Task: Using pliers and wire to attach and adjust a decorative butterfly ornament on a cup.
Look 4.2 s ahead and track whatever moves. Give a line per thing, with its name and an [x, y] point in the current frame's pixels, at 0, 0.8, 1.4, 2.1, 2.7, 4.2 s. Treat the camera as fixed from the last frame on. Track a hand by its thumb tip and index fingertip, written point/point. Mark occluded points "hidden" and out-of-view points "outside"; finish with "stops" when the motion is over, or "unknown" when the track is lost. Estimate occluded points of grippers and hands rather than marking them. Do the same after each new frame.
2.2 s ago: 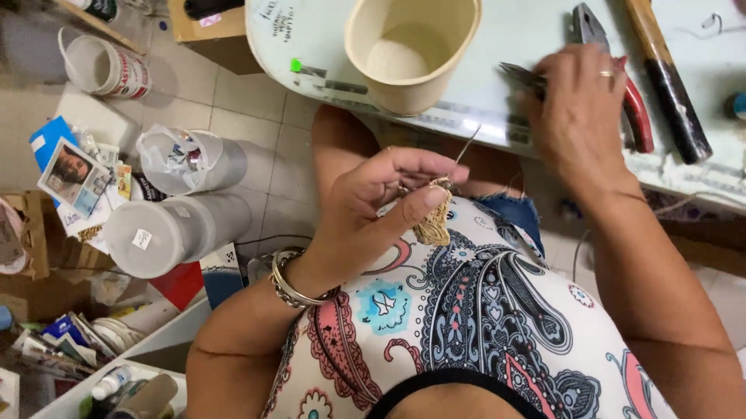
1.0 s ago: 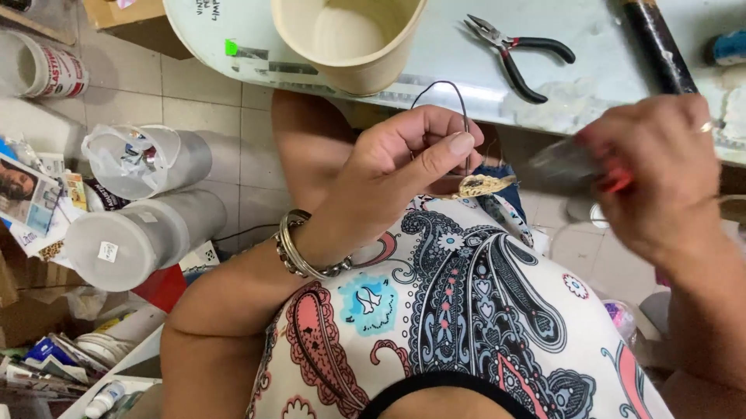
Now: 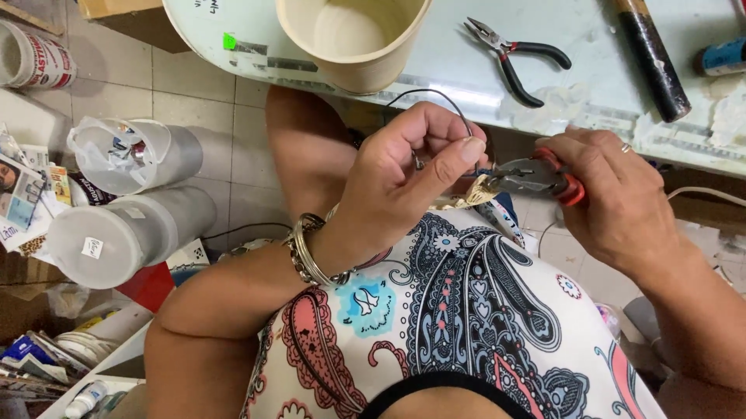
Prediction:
red-handled combination pliers: [545, 177] [560, 177] [564, 159] [556, 165] [567, 160] [533, 182]
thin dark wire: [443, 94] [479, 116] [468, 83] [465, 69] [465, 81] [528, 121]
beige butterfly ornament: [478, 193] [479, 217] [479, 196] [483, 195] [499, 198] [493, 265]
left hand: [473, 151]/[469, 151] [501, 179]/[492, 184] [487, 158]/[484, 163] [481, 144]/[466, 157] [489, 147]/[486, 152] [515, 248]/[533, 157]
right hand: [565, 171]/[547, 142] [539, 149]/[562, 146] [566, 133]/[565, 116] [573, 134]/[577, 124] [574, 130]/[575, 108] [505, 165]/[502, 146]

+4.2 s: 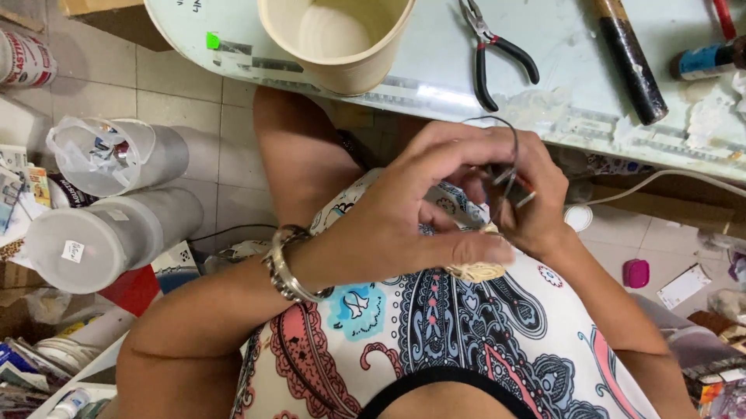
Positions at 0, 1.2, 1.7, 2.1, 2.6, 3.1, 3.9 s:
red-handled combination pliers: [515, 183] [511, 171] [521, 171] [521, 174] [528, 174] [539, 170] [549, 174]
thin dark wire: [508, 125] [553, 116] [571, 103] [577, 104] [543, 66] [571, 61] [505, 28]
beige butterfly ornament: [478, 263] [459, 227] [464, 230] [468, 232] [474, 204] [488, 189] hidden
left hand: [498, 246]/[514, 159] [464, 210]/[456, 176] [474, 210]/[478, 183] [479, 212]/[477, 191] [471, 187]/[475, 170] [481, 188]/[490, 168] [480, 179]/[505, 167]
right hand: [489, 166]/[486, 147] [506, 140]/[522, 123] [526, 126]/[545, 118] [531, 125]/[538, 118] [520, 158]/[519, 137] [530, 174]/[527, 146] [523, 196]/[528, 178]

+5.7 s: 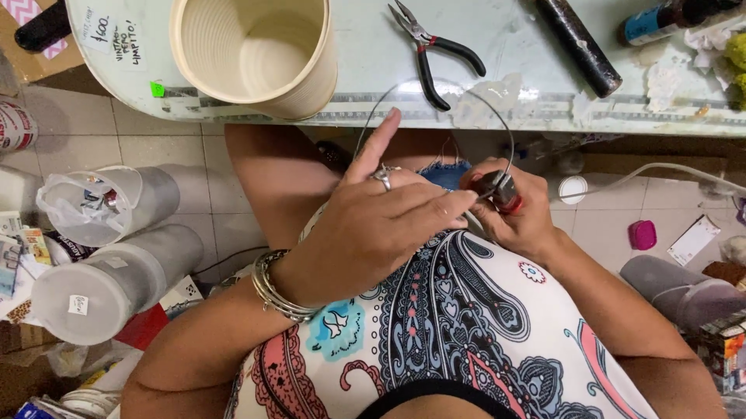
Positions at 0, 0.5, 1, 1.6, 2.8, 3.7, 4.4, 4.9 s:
red-handled combination pliers: [501, 192] [495, 191] [496, 196] [496, 211] [502, 199] [472, 191] [489, 187] [472, 188]
thin dark wire: [449, 81] [436, 55] [457, 122] [460, 141] [466, 88] [480, 46] [489, 48] [521, 29]
beige butterfly ornament: hidden hidden [457, 214] [424, 192] [422, 192] [409, 156] [380, 129] [389, 122]
left hand: [447, 201]/[469, 197] [453, 200]/[457, 188] [460, 220]/[468, 204] [465, 246]/[478, 225] [404, 238]/[422, 236] [430, 217]/[432, 200] [422, 215]/[427, 209] [436, 209]/[431, 210]
right hand: [468, 201]/[471, 181] [485, 182]/[478, 166] [467, 200]/[473, 187] [472, 222]/[469, 193] [478, 226]/[471, 200] [474, 197]/[462, 170] [461, 207]/[456, 178] [480, 195]/[469, 177]

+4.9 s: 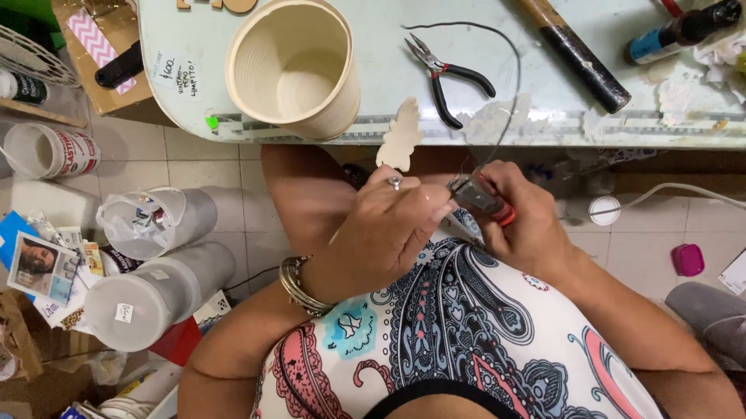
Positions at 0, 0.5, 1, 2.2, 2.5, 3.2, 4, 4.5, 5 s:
red-handled combination pliers: [483, 199] [507, 185] [541, 168] [542, 92] stops
thin dark wire: [516, 56] [516, 62] [512, 61] [413, 34] [396, 35] [308, 96] [259, 54] [240, 17] [375, 29]
beige butterfly ornament: [400, 137] [403, 141] [407, 141] [375, 164] [371, 159] [401, 136] [389, 148] [419, 117] [404, 169]
left hand: [443, 212]/[439, 214] [439, 213]/[446, 208] [416, 202]/[429, 206] [295, 115]/[323, 136] [284, 101]/[319, 122] [276, 30]/[326, 6] [277, 112]/[297, 82] [234, 105]/[254, 73] [291, 34]/[310, 15]
right hand: [491, 206]/[479, 188] [481, 200]/[477, 173] [531, 174]/[518, 143] [507, 66]/[493, 92] [496, 91]/[485, 100] [402, 144]/[409, 105] [405, 135]/[399, 91] [412, 142]/[429, 70] [420, 172]/[398, 120]

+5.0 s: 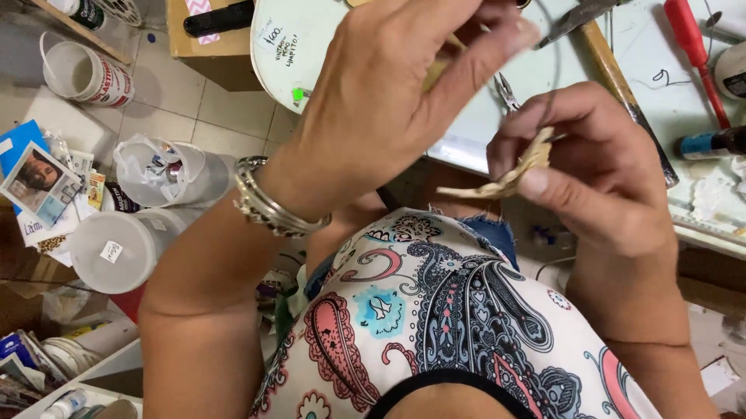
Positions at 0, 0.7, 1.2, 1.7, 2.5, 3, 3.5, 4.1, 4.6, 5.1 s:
thin dark wire: [555, 52] [538, 32] [359, 41] [489, 75] [400, 153] [476, 89] [367, 39] outside outside [529, 28]
beige butterfly ornament: [511, 175] [503, 129] [471, 139] [452, 143] [445, 140] [449, 139] [449, 142] [451, 161] [472, 168] [481, 183]
left hand: [515, 34]/[510, 25] [417, 147]/[436, 145] [363, 107]/[399, 116] [375, 126]/[381, 132] [388, 124]/[392, 133] [347, 110]/[365, 127] [356, 103]/[358, 121] [372, 180]/[376, 169] [440, 166]/[457, 146] [442, 193]/[461, 186]
right hand: [526, 181]/[520, 133] [523, 119]/[512, 78] [486, 125]/[478, 98] [458, 139]/[465, 108] [445, 143]/[457, 115] [446, 144]/[454, 121] [458, 141]/[452, 122] [472, 171]/[464, 132] [478, 190]/[459, 91] [518, 150]/[489, 145]

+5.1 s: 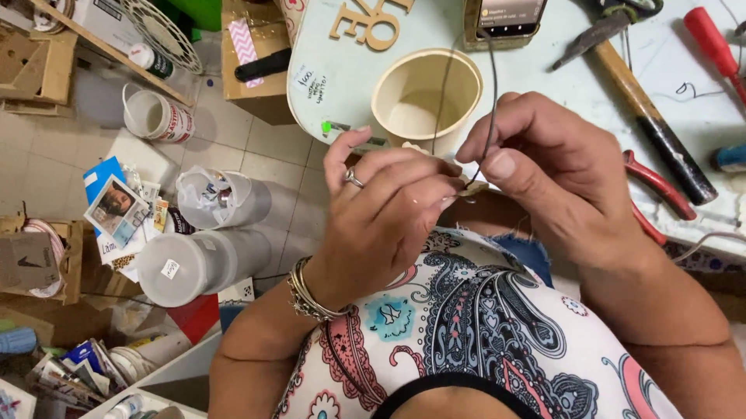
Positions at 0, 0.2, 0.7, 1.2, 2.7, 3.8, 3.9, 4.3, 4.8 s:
thin dark wire: [491, 58] [466, 37] [424, 118] [446, 135] [407, 59] [484, 133] [481, 134] [500, 153] [479, 152]
beige butterfly ornament: [466, 186] [450, 172] [440, 159] [429, 150] [435, 174] [482, 182] [480, 182] [500, 185] [486, 178]
left hand: [433, 195]/[451, 190] [446, 205]/[457, 197] [456, 199]/[470, 195] [441, 184]/[452, 173] [419, 169]/[402, 174] [472, 194]/[472, 194] [468, 183]/[468, 184] [491, 206]/[494, 200] [475, 178]/[472, 179]
right hand: [491, 156]/[471, 153] [498, 165]/[489, 181] [477, 173]/[471, 189] [481, 191]/[475, 196] [481, 197]/[482, 183] [485, 255]/[479, 251] [495, 247]/[482, 247] [497, 240]/[496, 220] [494, 240]/[483, 246]

